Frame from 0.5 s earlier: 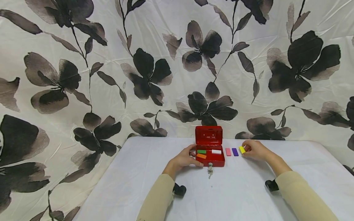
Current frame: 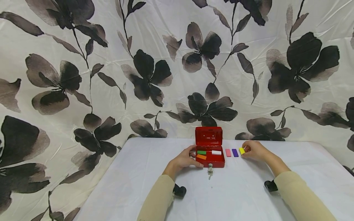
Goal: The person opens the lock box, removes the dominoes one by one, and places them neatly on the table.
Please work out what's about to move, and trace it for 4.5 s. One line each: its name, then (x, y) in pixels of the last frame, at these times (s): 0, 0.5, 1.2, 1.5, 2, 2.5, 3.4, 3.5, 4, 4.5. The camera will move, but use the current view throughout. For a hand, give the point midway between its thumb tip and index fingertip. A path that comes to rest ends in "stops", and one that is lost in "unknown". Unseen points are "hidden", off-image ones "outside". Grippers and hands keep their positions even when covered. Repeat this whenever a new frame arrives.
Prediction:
right hand: (236, 152) (236, 152) (235, 153) (235, 153) (235, 153) (237, 152) (227, 149) (225, 149) (213, 149) (204, 152)

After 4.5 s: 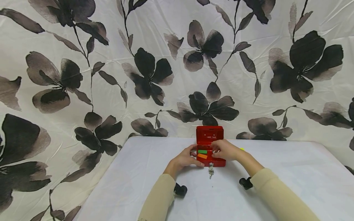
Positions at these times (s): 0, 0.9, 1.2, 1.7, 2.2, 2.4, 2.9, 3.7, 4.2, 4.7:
right hand: (205, 151) (200, 156) (200, 156) (197, 156) (196, 156) (196, 156) (195, 157) (195, 157) (197, 156) (200, 154)

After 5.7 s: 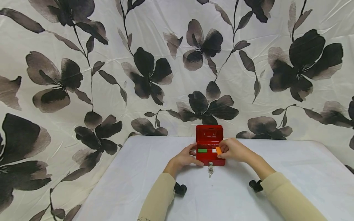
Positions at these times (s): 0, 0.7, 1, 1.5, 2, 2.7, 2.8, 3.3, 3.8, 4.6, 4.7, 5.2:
orange domino: (218, 151) (232, 150) (238, 150) (247, 149) (250, 149) stops
right hand: (213, 152) (226, 151) (232, 152) (240, 151) (244, 150) (243, 151) (243, 151) (242, 151) (243, 151) (245, 152) (245, 152) (240, 151)

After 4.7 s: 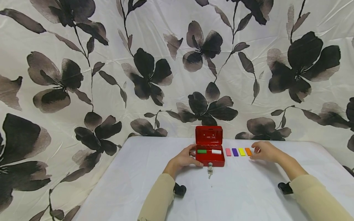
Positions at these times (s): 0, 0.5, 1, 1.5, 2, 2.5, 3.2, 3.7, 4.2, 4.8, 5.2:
right hand: (245, 153) (239, 152) (225, 151) (215, 151) (211, 152) (211, 155) stops

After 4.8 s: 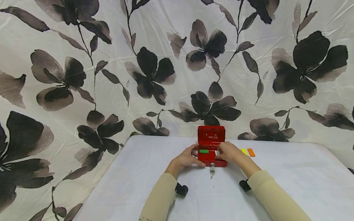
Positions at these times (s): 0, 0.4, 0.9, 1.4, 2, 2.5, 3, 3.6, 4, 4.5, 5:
white domino: (217, 153) (217, 153) (216, 153) (218, 149) (221, 146) (231, 146) (243, 147) (255, 148) (259, 149) stops
right hand: (211, 156) (211, 156) (211, 155) (212, 151) (215, 147) (225, 147) (236, 149) (248, 150) (253, 151) stops

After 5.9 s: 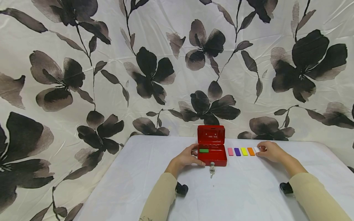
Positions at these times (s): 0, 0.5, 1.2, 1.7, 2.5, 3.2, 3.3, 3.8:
right hand: (250, 151) (254, 151) (241, 148) (225, 150) (207, 151) (201, 153) stops

